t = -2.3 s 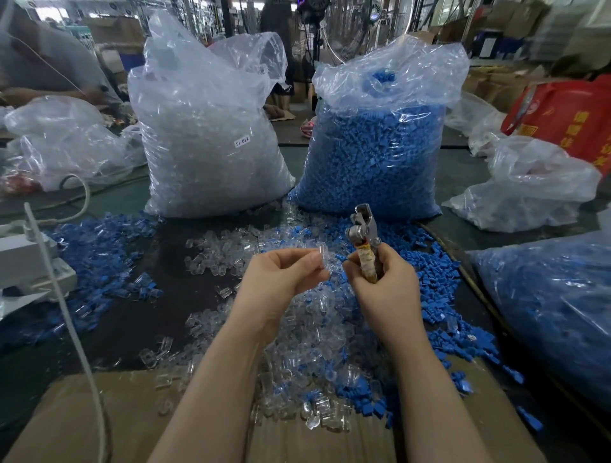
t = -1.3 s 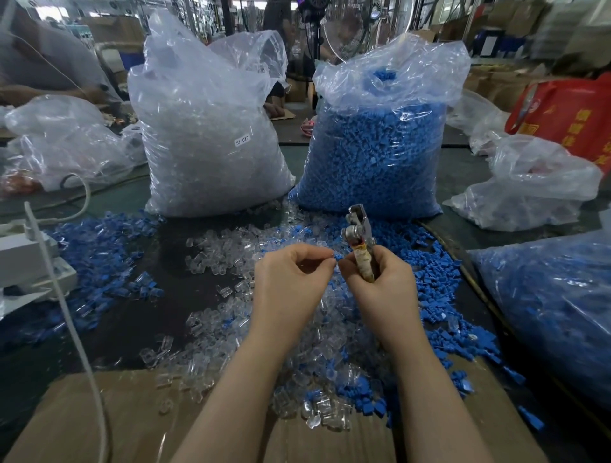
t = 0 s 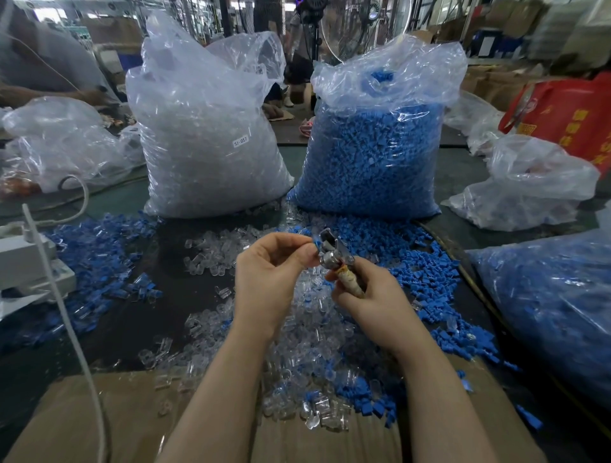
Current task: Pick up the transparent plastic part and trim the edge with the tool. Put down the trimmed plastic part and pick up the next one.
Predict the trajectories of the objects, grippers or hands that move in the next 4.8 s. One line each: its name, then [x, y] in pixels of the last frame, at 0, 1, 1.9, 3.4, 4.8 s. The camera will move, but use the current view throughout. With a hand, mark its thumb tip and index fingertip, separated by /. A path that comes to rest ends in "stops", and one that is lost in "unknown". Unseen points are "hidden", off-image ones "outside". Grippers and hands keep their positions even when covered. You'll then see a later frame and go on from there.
metal pliers with yellow taped handles: [342, 268] [341, 271] [351, 262] [376, 280] [363, 253]
left hand: [314, 249]/[313, 243] [314, 250]/[313, 244] [267, 241]/[266, 234] [283, 286]/[277, 288] [326, 268]/[322, 254]
right hand: [335, 293]/[328, 280] [332, 299]/[324, 285] [346, 283]/[342, 276] [382, 296]/[392, 301] [335, 264]/[345, 264]

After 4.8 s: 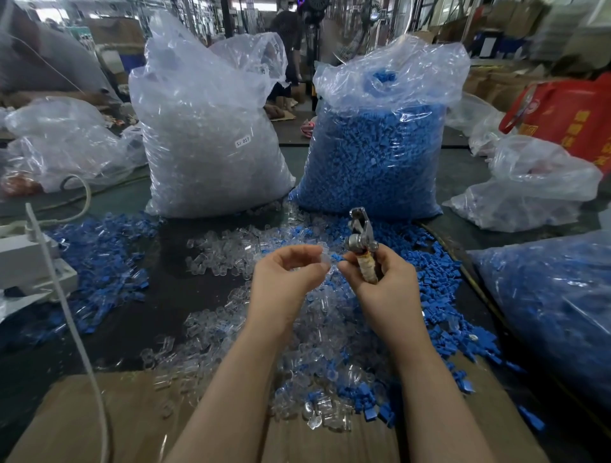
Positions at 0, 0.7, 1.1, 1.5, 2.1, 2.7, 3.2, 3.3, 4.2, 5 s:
metal pliers with yellow taped handles: [365, 253] [361, 256] [361, 255] [362, 254] [350, 269] [348, 274] [343, 270] [346, 267] [346, 271] [400, 259]
small clear plastic part: [326, 256] [335, 258] [337, 260] [335, 257] [325, 246] [325, 254] [316, 248] [296, 253] [159, 284] [159, 284]
left hand: [328, 268]/[324, 254] [333, 262]/[335, 252] [334, 266]/[340, 254] [337, 261]/[335, 253] [320, 252]/[319, 244] [323, 260]/[318, 253] [312, 256]/[309, 247] [272, 248]/[270, 240] [350, 240]/[341, 258] [310, 289]/[264, 268]
right hand: [337, 264]/[347, 264] [339, 264]/[347, 269] [340, 263]/[347, 270] [339, 264]/[339, 265] [337, 286]/[335, 276] [344, 295]/[334, 278] [341, 293]/[334, 283] [344, 289]/[342, 285] [340, 286]/[347, 277] [405, 290]/[431, 285]

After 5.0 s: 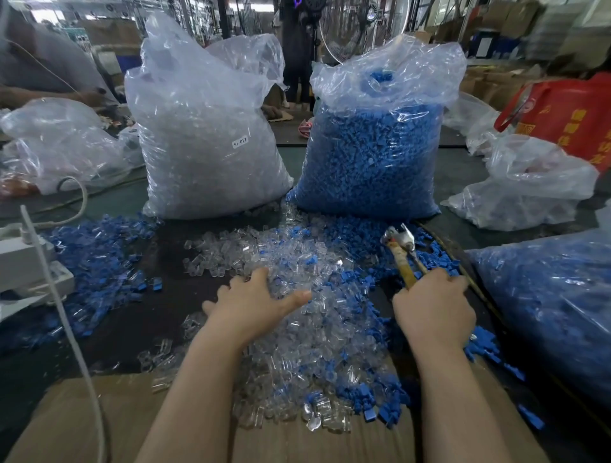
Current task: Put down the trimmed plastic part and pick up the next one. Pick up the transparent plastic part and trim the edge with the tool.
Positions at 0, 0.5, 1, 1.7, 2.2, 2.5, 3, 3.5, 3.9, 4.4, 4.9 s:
metal pliers with yellow taped handles: [403, 258] [361, 276] [357, 255] [412, 264] [363, 242] [390, 240] [356, 273] [355, 274] [353, 274] [369, 232] [366, 227]
small clear plastic part: hidden hidden hidden hidden hidden hidden hidden hidden [292, 290] [321, 258] [327, 258]
left hand: [313, 288]/[265, 267] [332, 305]/[294, 267] [299, 299]/[292, 281] [301, 296]/[295, 279] [297, 296]/[293, 281] [296, 296]/[291, 280] [299, 297]/[294, 278] [293, 282]/[297, 275] [301, 295]/[299, 290] [320, 266]/[321, 254] [321, 255]/[326, 252]
right hand: [408, 289]/[435, 283] [369, 293]/[384, 290] [363, 279]/[370, 280] [419, 301]/[439, 289] [366, 285]/[350, 273] [383, 268]/[377, 267] [364, 289]/[369, 290] [368, 293]/[372, 291] [364, 292]/[371, 292] [350, 256]/[357, 269] [344, 254]/[344, 261]

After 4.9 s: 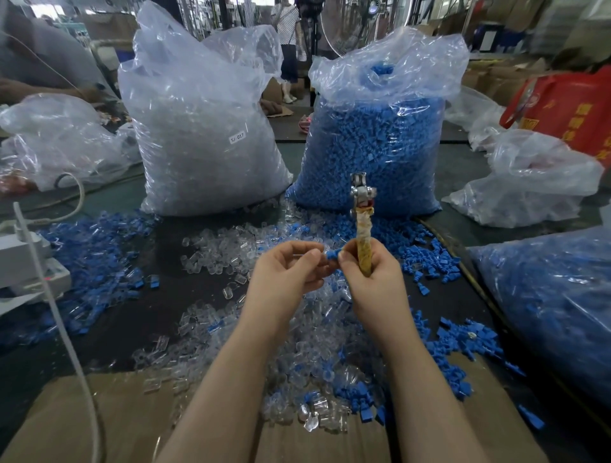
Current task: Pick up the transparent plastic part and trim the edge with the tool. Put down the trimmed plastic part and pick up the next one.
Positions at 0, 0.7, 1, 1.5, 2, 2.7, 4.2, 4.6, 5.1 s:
metal pliers with yellow taped handles: [363, 223] [361, 221] [354, 222] [346, 226] [330, 261] [328, 263] [379, 250] [364, 268] [359, 270]
small clear plastic part: [323, 255] [330, 255] [329, 246] [323, 247] [294, 237] [290, 237] [151, 278] stops
left hand: [317, 252]/[322, 249] [328, 255]/[327, 253] [329, 253]/[328, 250] [321, 251]/[319, 253] [287, 236]/[290, 238] [288, 238]/[288, 237] [148, 291]/[146, 288] [195, 270]/[188, 259] [232, 283]/[234, 283]
right hand: [341, 251]/[340, 259] [336, 246]/[341, 254] [331, 246]/[338, 255] [331, 257]/[329, 261] [331, 305]/[334, 288] [326, 306]/[333, 286] [381, 272]/[385, 275] [376, 286]/[384, 285] [374, 286]/[381, 287]

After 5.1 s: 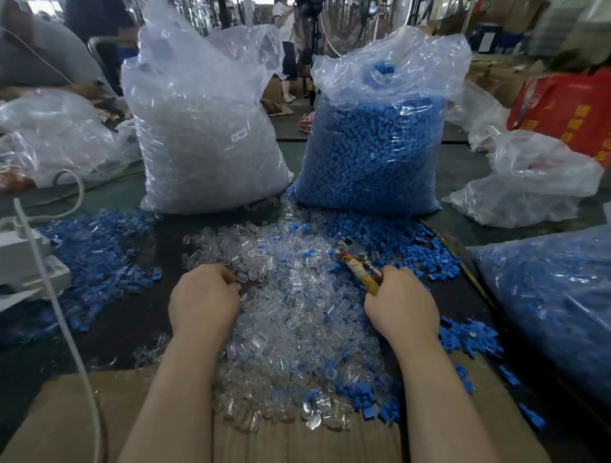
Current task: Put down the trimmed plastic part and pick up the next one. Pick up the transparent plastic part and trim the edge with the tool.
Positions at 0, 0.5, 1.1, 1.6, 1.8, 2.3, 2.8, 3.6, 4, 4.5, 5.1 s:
metal pliers with yellow taped handles: [360, 268] [357, 264] [374, 228] [361, 225] [361, 225] [354, 228] [343, 255] [334, 262] [333, 260] [366, 255] [364, 268]
small clear plastic part: hidden hidden [287, 258] [330, 250] [332, 247] [334, 247] [311, 244] [305, 238] [301, 236] [158, 277] [154, 278]
left hand: [234, 281]/[235, 281] [242, 274]/[245, 282] [286, 263]/[284, 257] [327, 253]/[325, 250] [330, 251]/[329, 249] [335, 253]/[334, 247] [305, 244]/[304, 242] [300, 244]/[300, 239] [295, 241]/[295, 235] [148, 284]/[150, 280] [217, 267]/[215, 256]
right hand: [375, 284]/[382, 286] [372, 282]/[378, 285] [354, 253]/[356, 256] [336, 251]/[343, 255] [337, 248]/[345, 256] [338, 254]/[339, 257] [338, 292]/[340, 282] [343, 303]/[340, 289] [340, 301]/[337, 290] [371, 272]/[376, 266] [379, 288]/[387, 288]

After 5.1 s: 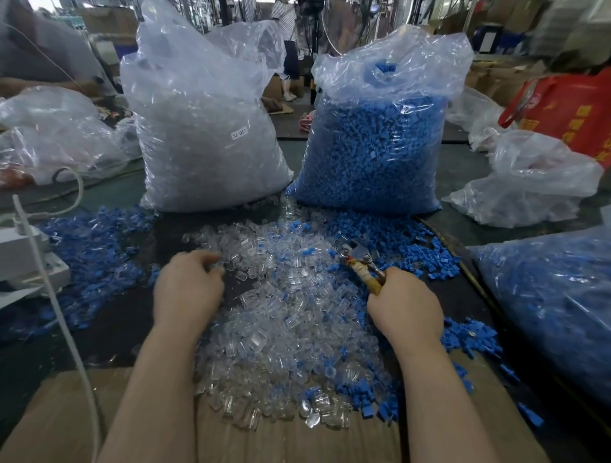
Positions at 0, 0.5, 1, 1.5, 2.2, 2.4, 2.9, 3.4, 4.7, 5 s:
metal pliers with yellow taped handles: [364, 268] [364, 266] [366, 247] [372, 233] [369, 228] [369, 229] [364, 230] [357, 230] [348, 233] [346, 245]
small clear plastic part: hidden hidden hidden hidden hidden hidden [308, 277] [326, 251] [326, 248] [314, 239]
left hand: [217, 267]/[215, 255] [254, 283]/[264, 278] [259, 285]/[257, 277] [289, 268]/[292, 257] [306, 281]/[314, 268] [295, 291]/[316, 271] [303, 279]/[310, 275] [327, 256]/[324, 254] [323, 248]/[323, 250] [306, 239]/[308, 240]
right hand: [379, 288]/[386, 288] [374, 284]/[387, 279] [370, 269]/[374, 267] [360, 252]/[366, 259] [351, 248]/[355, 254] [352, 250]/[356, 254] [346, 249]/[350, 256] [338, 248]/[345, 259] [333, 253]/[334, 259] [335, 272]/[338, 272]

